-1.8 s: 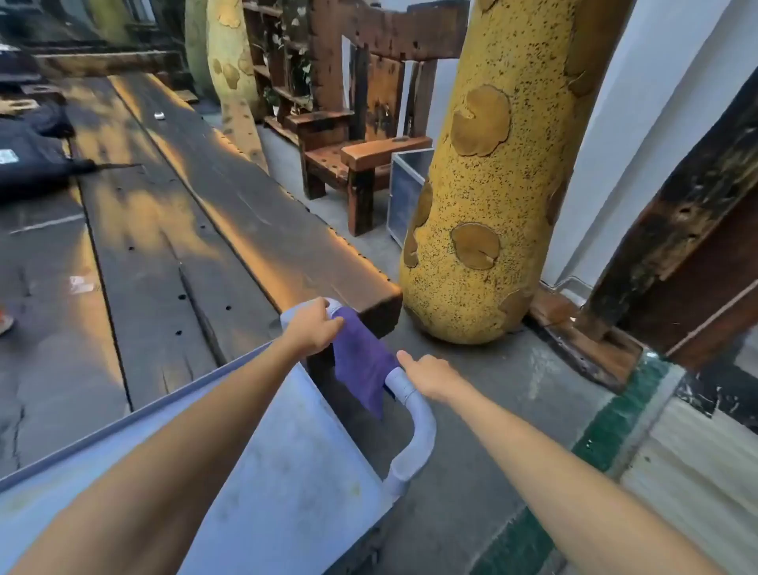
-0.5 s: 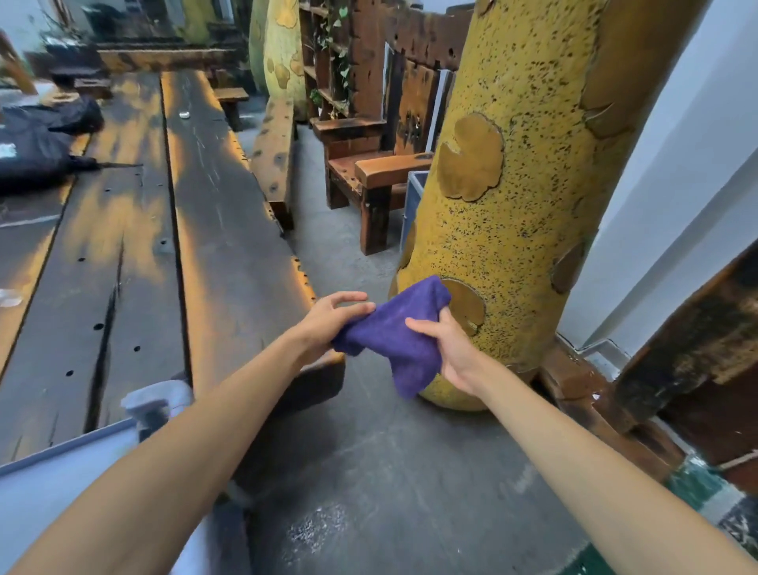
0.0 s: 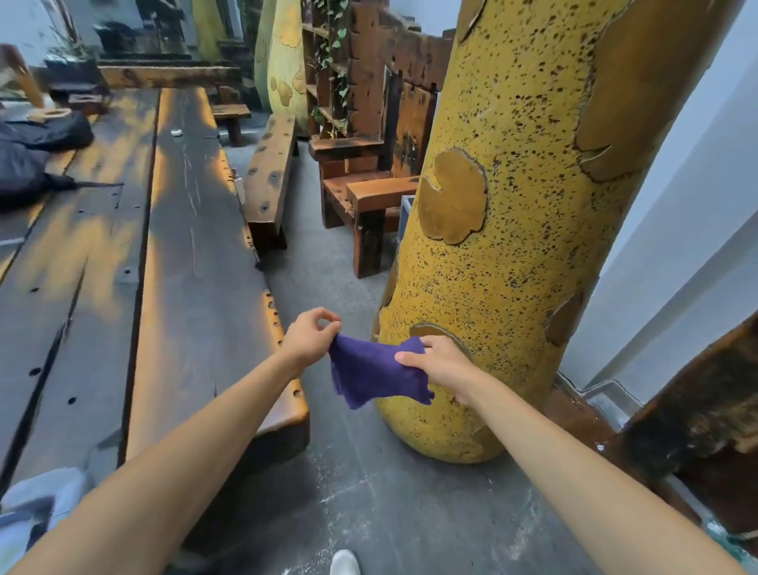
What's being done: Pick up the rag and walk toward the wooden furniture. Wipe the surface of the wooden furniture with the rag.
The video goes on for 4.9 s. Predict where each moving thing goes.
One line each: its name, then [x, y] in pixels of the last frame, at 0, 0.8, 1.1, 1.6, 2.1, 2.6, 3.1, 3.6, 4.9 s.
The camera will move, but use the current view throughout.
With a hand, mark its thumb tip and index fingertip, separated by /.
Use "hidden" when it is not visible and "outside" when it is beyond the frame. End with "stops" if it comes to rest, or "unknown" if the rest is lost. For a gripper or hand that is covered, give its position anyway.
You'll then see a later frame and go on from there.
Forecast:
purple rag: [377, 370] [357, 225] [358, 191] [349, 160] [346, 104] [354, 80] [355, 59] [368, 52] [394, 31]
left hand: [337, 322]/[339, 323] [337, 206]/[335, 211] [338, 181]/[337, 183] [336, 150]/[335, 153] [335, 91]/[336, 93] [346, 68]/[349, 70] [350, 45]/[353, 46] [366, 39]/[365, 40] [383, 19]/[388, 25]
right hand: [396, 357]/[405, 353] [378, 204]/[378, 209] [381, 175]/[376, 177] [370, 145]/[366, 146] [368, 90]/[361, 89] [370, 73]/[368, 74] [371, 53]/[368, 50] [382, 42]/[382, 39] [395, 27]/[400, 19]

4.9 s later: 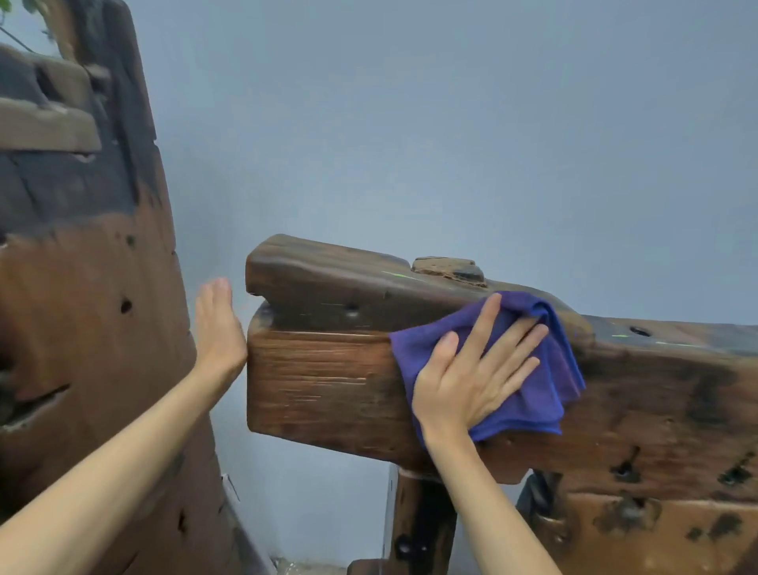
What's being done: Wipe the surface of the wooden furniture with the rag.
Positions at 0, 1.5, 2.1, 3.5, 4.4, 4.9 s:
purple rag: [491, 362] [311, 253] [528, 323] [362, 286] [259, 277] [268, 363]
left hand: [229, 283]/[246, 291] [234, 300]/[281, 319] [267, 230]/[293, 260] [237, 229]/[303, 248] [251, 386]/[290, 394] [158, 309]/[221, 315]
right hand: [459, 332]/[502, 300] [273, 232]/[266, 257] [500, 302]/[495, 312] [292, 231]/[299, 235] [262, 278]/[263, 290] [242, 427]/[261, 409]

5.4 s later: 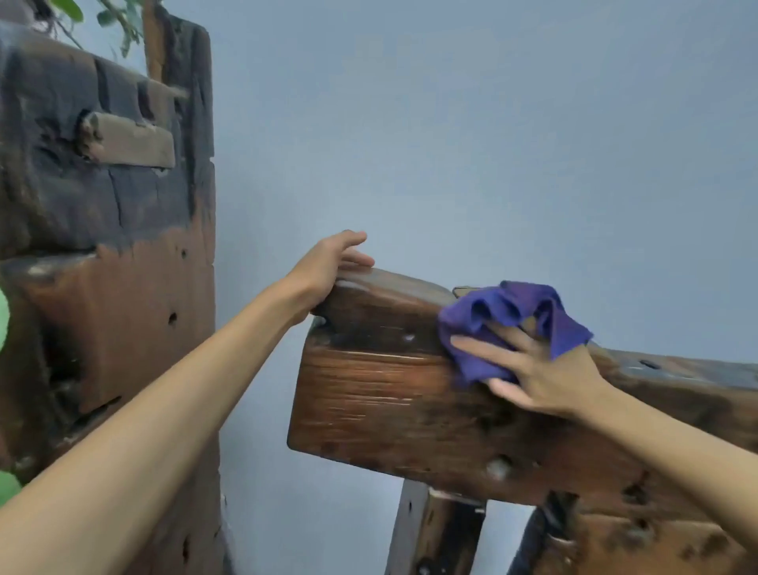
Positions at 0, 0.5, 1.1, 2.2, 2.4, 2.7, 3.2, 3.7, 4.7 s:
purple rag: [509, 326] [501, 311] [537, 335] [568, 345] [554, 347] [388, 291] [492, 345] [641, 451] outside
left hand: [367, 239]/[379, 271] [421, 261]/[389, 271] [423, 261]/[389, 273] [462, 255]/[425, 279] [393, 210]/[374, 268] [321, 197]/[360, 253] [426, 195]/[432, 235] [542, 314]/[519, 300] [531, 306]/[514, 319]
right hand: [482, 364]/[461, 323] [468, 304]/[440, 281] [501, 297]/[489, 292] [530, 331]/[531, 310] [518, 319]/[507, 309] [334, 252]/[335, 270] [437, 357]/[451, 305] [602, 434]/[630, 410] outside

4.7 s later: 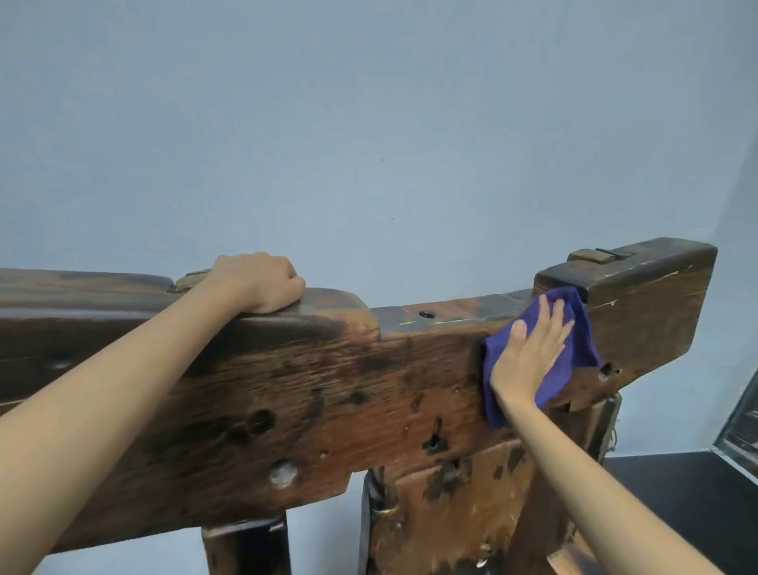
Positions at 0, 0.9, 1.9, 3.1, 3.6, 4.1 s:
purple rag: [539, 353] [462, 335] [551, 369] [362, 431] [473, 335] [488, 407]
left hand: [294, 278]/[274, 297] [310, 278]/[293, 295] [323, 277]/[298, 291] [316, 269]/[294, 289] [317, 274]/[298, 296] [327, 274]/[307, 292]
right hand: [521, 323]/[537, 302] [417, 351]/[392, 322] [505, 385]/[485, 356] [327, 491]/[310, 481] [424, 298]/[417, 310] [451, 420]/[451, 394]

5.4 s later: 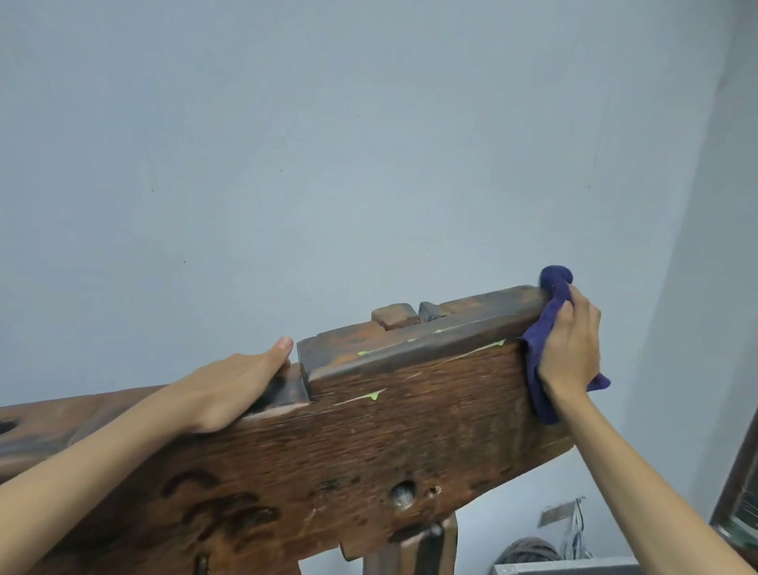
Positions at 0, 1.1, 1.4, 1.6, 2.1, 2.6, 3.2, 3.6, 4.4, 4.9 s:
purple rag: [552, 344] [326, 408] [393, 466] [465, 522] outside outside outside outside [456, 393] [435, 384]
left hand: [281, 335]/[294, 360] [254, 312]/[283, 383] [270, 342]/[271, 390] [296, 491]/[298, 492] [336, 563]/[345, 558] outside outside outside [424, 388]/[413, 395] [272, 331]/[264, 328]
right hand: [570, 305]/[561, 284] [255, 440]/[253, 392] [353, 501]/[334, 461] [431, 503]/[441, 465] [412, 491]/[397, 484] outside outside outside [494, 343]/[503, 322] [388, 368]/[429, 336]

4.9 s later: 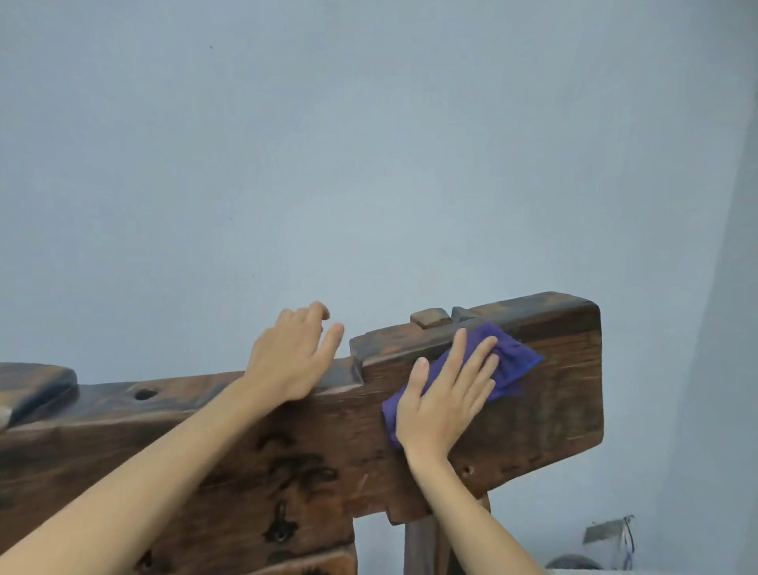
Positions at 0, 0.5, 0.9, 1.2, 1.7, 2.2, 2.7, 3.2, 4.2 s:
purple rag: [468, 373] [389, 368] [490, 342] [540, 312] [566, 343] [594, 431] [545, 310] [594, 366] [236, 487]
left hand: [335, 326]/[327, 326] [319, 348]/[317, 368] [319, 358]/[315, 376] [321, 355]/[314, 377] [349, 339]/[341, 354] [493, 331]/[478, 311] [486, 318]/[476, 325] [326, 342]/[330, 347] outside
right hand: [427, 359]/[462, 333] [336, 331]/[345, 334] [471, 320]/[469, 315] [521, 292]/[529, 307] [539, 352]/[559, 304] [604, 398]/[579, 413] [521, 309]/[526, 285] [553, 343]/[592, 341] [233, 514]/[242, 490]

